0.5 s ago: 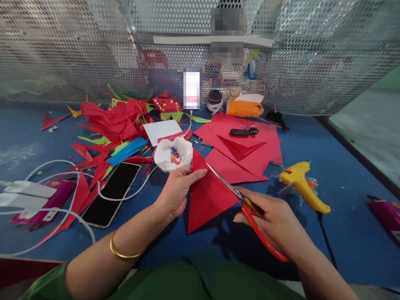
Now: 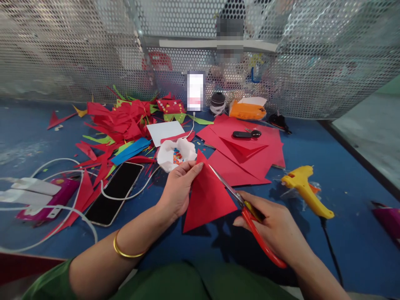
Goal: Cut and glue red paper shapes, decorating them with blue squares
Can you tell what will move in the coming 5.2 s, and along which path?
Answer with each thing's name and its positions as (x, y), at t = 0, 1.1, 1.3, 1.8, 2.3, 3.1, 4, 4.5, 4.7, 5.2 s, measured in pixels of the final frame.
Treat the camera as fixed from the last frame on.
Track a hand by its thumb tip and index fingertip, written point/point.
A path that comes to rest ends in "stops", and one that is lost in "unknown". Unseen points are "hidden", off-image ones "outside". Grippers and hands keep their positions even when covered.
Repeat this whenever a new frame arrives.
red and yellow handled scissors: (242, 203) (240, 205) (240, 204) (240, 207) (240, 208) (257, 189) (229, 200) stops
folded red paper triangle: (206, 198) (209, 204) (210, 205) (211, 210) (213, 212) (212, 209) (176, 178) (162, 171) stops
left hand: (206, 164)/(203, 165) (212, 169)/(211, 174) (213, 171)/(212, 175) (217, 174)/(215, 178) (219, 178)/(216, 182) (217, 176)/(214, 179) (171, 146)/(169, 147) (154, 138)/(153, 138) (154, 140)/(154, 139) (154, 139)/(151, 138)
right hand: (233, 216)/(232, 195) (230, 221)/(230, 205) (228, 232)/(230, 198) (227, 228)/(228, 206) (225, 238)/(228, 202) (247, 203)/(247, 188) (233, 204)/(231, 193) (217, 175)/(219, 168) (216, 167)/(218, 162) (205, 152)/(203, 152)

